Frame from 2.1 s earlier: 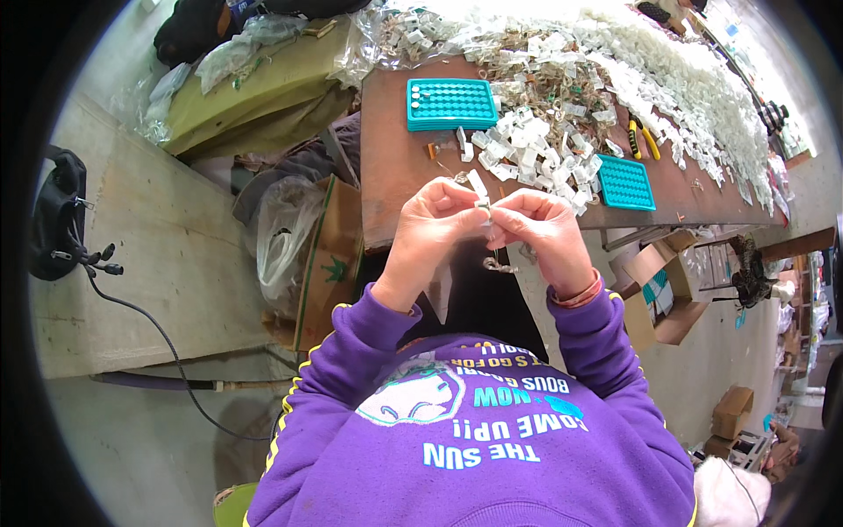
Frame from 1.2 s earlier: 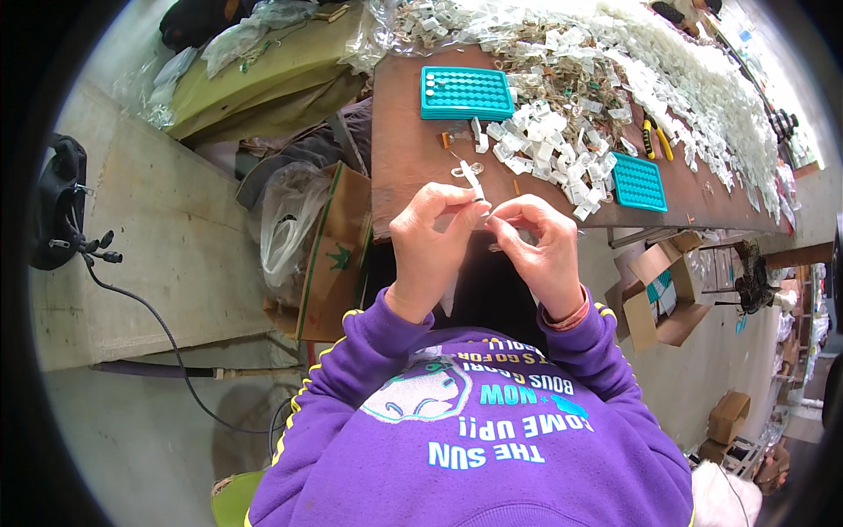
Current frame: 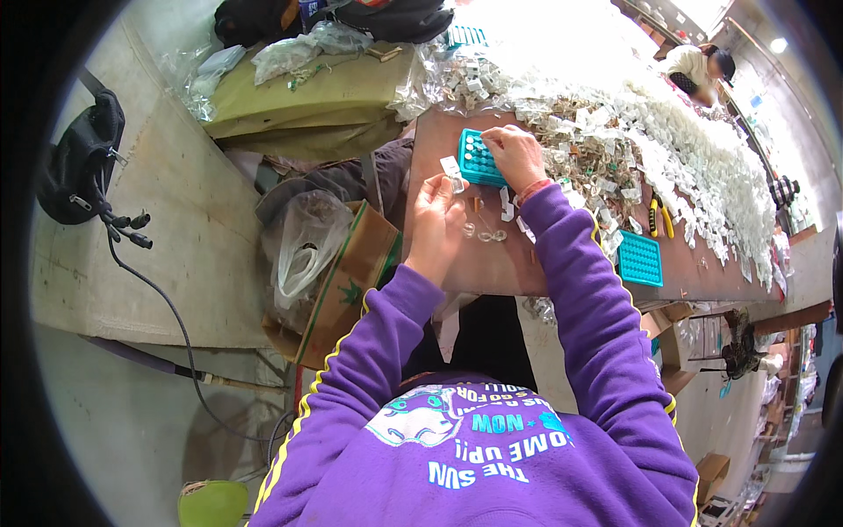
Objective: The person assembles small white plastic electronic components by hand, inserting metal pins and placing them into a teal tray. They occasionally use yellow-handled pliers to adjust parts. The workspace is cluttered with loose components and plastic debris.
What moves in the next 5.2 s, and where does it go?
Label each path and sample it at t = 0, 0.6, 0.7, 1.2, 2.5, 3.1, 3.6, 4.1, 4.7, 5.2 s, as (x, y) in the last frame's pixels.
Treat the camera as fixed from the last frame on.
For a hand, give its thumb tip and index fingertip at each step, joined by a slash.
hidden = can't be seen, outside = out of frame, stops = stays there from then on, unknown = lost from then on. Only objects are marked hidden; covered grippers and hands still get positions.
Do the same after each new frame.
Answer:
white plastic battery case with LED wire: (453, 175) (456, 175) (457, 175) (469, 176) (461, 176) (467, 178) (463, 178) (497, 206) (496, 229) (505, 242)
silver button battery: (469, 148) (470, 164) (470, 167) (471, 182) hidden hidden hidden hidden hidden hidden
silver button battery: (470, 140) (470, 140) (470, 140) (470, 140) (470, 148) (472, 179) (466, 185) hidden hidden hidden
left hand: (442, 176)/(448, 176) (444, 178)/(449, 176) (444, 178)/(450, 176) (458, 181)/(462, 178) (446, 177)/(454, 176) (456, 179)/(460, 177) (450, 178)/(455, 176) (481, 197)/(499, 193) (480, 216)/(500, 214) (496, 239)/(507, 234)
right hand: (485, 142)/(485, 137) (473, 140)/(471, 137) (473, 140)/(471, 136) (480, 185)/(480, 180) (471, 147)/(472, 143) (477, 179)/(478, 173) (477, 197)/(469, 183) (499, 185)/(498, 180) (499, 241)/(498, 217) (507, 253)/(505, 234)

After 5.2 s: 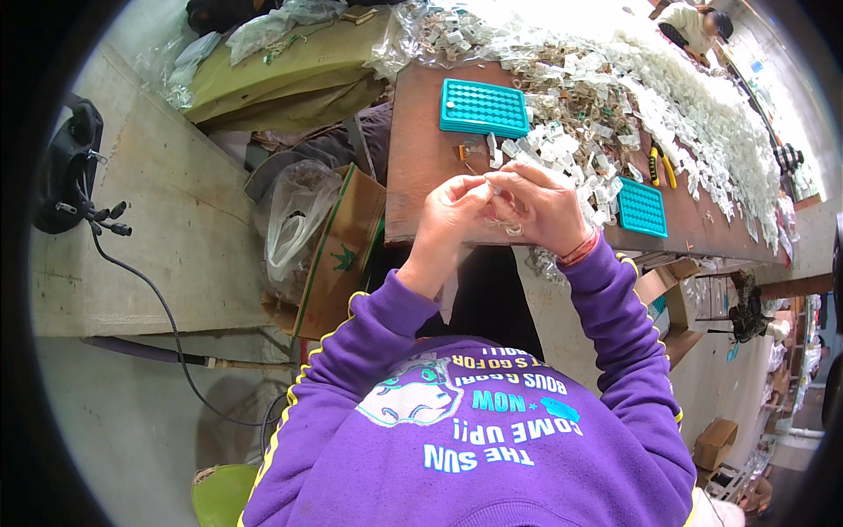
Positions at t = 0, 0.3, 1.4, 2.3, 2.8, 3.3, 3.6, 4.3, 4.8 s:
white plastic battery case with LED wire: (493, 188) (486, 186) (453, 160) (461, 164) (462, 166) (465, 170) (465, 171) (462, 178) (510, 238)
left hand: (483, 186)/(495, 181) (466, 181)/(487, 172) (435, 158)/(444, 142) (445, 159)/(461, 149) (446, 158)/(464, 150) (450, 162)/(466, 156) (451, 161)/(467, 155) (449, 167)/(466, 163) (498, 226)/(506, 219)
right hand: (496, 200)/(492, 179) (491, 201)/(489, 176) (493, 150)/(489, 146) (476, 154)/(476, 152) (477, 160)/(476, 157) (474, 166)/(476, 162) (476, 169)/(479, 165) (476, 178)/(479, 172) (538, 210)/(537, 205)

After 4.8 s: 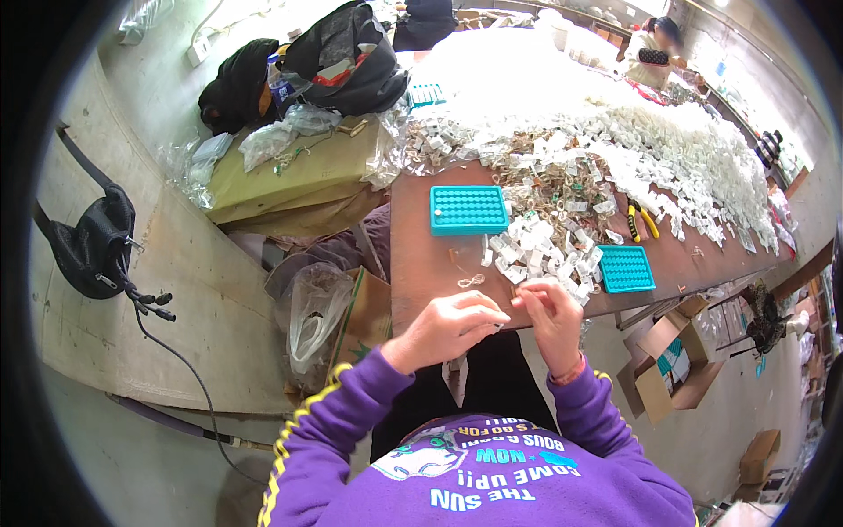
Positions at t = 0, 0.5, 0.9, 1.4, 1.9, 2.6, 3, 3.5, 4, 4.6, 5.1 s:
small green circuit board with coiled LED wire: (454, 256) (454, 256) (458, 254) (494, 285) (501, 284) (489, 282) (485, 281) (476, 277) (474, 267) (460, 267) (460, 267)
yellow-handled pliers: (639, 216) (639, 216) (639, 216) (639, 216) (639, 216) (639, 216) (639, 216) (639, 216) (639, 216) (632, 210) (661, 186)
left hand: (487, 316)/(494, 308) (433, 205)/(431, 197) (455, 251)/(448, 244) (470, 268)/(474, 257) (488, 285)/(491, 274) (483, 285)/(483, 273) (479, 285)/(479, 273) (473, 284)/(471, 272) (476, 272)/(473, 259) (462, 271)/(452, 252) (470, 269)/(468, 249)
right hand: (521, 295)/(520, 291) (558, 336)/(555, 335) (522, 345)/(521, 342) (493, 299)/(498, 285) (506, 294)/(507, 285) (501, 285)/(497, 278) (494, 285)/(493, 279) (487, 280)/(487, 274) (490, 268)/(490, 259) (631, 219)/(635, 219) (677, 176)/(676, 179)

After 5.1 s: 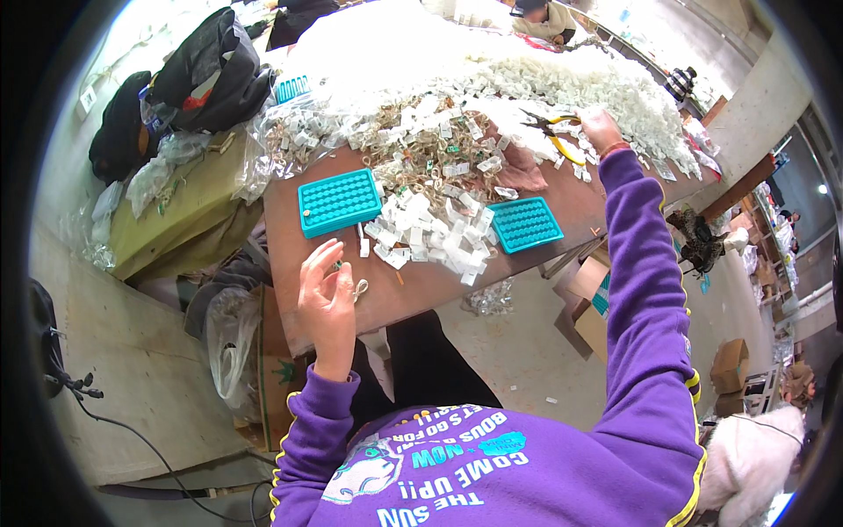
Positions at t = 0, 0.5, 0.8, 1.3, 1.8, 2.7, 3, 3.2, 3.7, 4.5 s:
small green circuit board with coiled LED wire: (337, 266) (337, 266) (337, 266) (337, 266) (332, 260) (397, 303) (405, 308) (408, 313) (354, 297) (346, 285)
yellow-handled pliers: (555, 130) (503, 133) (425, 181) (486, 315) (497, 399) (449, 343) (452, 346) (451, 350) (509, 365) (530, 126)
left hand: (347, 267)/(340, 246) (397, 261)/(389, 236) (408, 195)/(417, 198) (455, 319)/(466, 338) (345, 262)/(325, 253) (396, 309)/(402, 295) (401, 314)/(407, 300) (400, 313)/(407, 304) (343, 290)/(351, 283) (340, 285)/(339, 279)
right hand: (572, 118)/(572, 121) (536, 149)/(528, 151) (472, 194)/(461, 202) (495, 313)/(448, 303) (496, 395)/(485, 390) (435, 366)/(435, 335) (440, 369)/(439, 340) (437, 375)/(434, 347) (511, 383)/(502, 358) (517, 134)/(532, 127)

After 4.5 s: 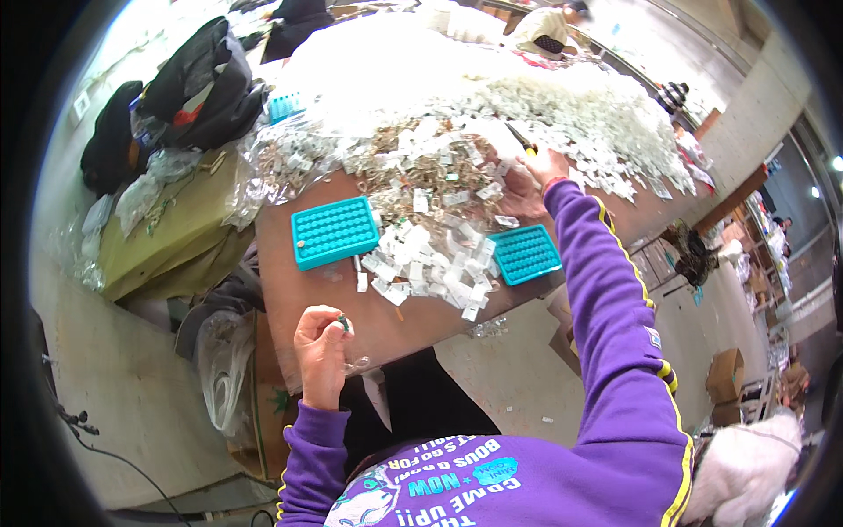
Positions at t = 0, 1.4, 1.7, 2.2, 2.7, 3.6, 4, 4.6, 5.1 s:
small green circuit board with coiled LED wire: (344, 323) (374, 330) (377, 339) (373, 346) (375, 339) (384, 304) (365, 311) (355, 331) (369, 351)
white hinged plastic battery case: (361, 275) (361, 275) (361, 275) (361, 275) (361, 275) (340, 288) (363, 311) (351, 317) (366, 334)
yellow-handled pliers: (528, 148) (504, 159) stops
left hand: (337, 323)/(336, 316) (367, 332)/(372, 319) (364, 336)/(377, 329) (357, 338)/(371, 332) (358, 332)/(372, 322) (334, 291)/(341, 282) (354, 324)/(356, 315) (355, 334)/(348, 323) (363, 347)/(357, 336)
right hand: (516, 157)/(531, 150) (384, 331)/(379, 325) (387, 337)/(383, 335) (386, 342)/(384, 335) (389, 341)/(387, 332) (395, 309)/(388, 304) (375, 311)/(363, 307) (371, 330)/(369, 329) (381, 340)/(377, 346)

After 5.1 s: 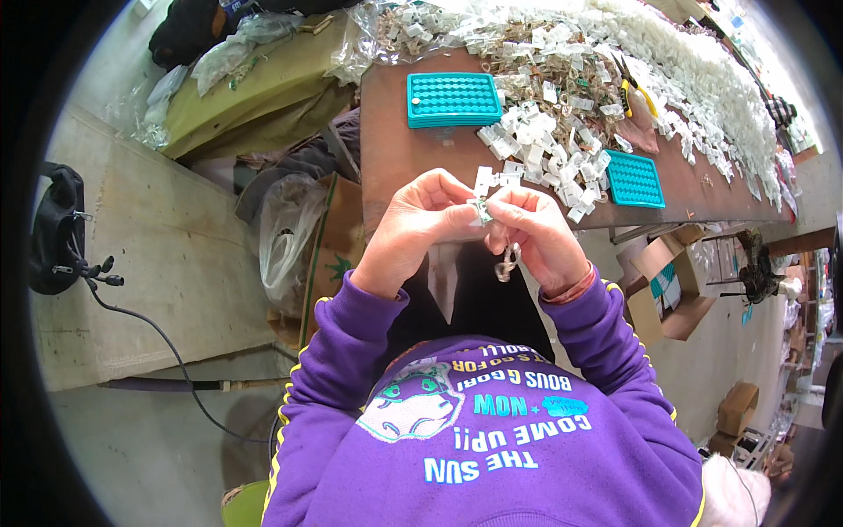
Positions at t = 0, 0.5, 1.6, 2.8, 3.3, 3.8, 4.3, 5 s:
small green circuit board with coiled LED wire: (483, 211) (483, 224) (470, 205) (449, 201) (417, 142) (421, 139) (424, 142) (431, 142)
white hinged plastic battery case: (482, 195) (489, 206) (471, 195) (449, 187) (409, 131) (415, 128) (420, 130) (426, 131)
silver button battery: (415, 101) (415, 101) (415, 101) (415, 101) (415, 101) (422, 104) (422, 128) hidden
left hand: (474, 208)/(468, 197) (481, 222)/(476, 212) (470, 210)/(463, 200) (433, 197)/(447, 194) (398, 139)/(404, 135) (402, 137)/(411, 132) (408, 139)/(415, 134) (413, 139)/(422, 133)
right hand: (495, 206)/(487, 213) (498, 216)/(486, 213) (488, 227)/(484, 228) (452, 228)/(452, 219) (428, 99)/(430, 90) (429, 105)/(432, 102) (432, 133)/(431, 126) (442, 138)/(432, 106)

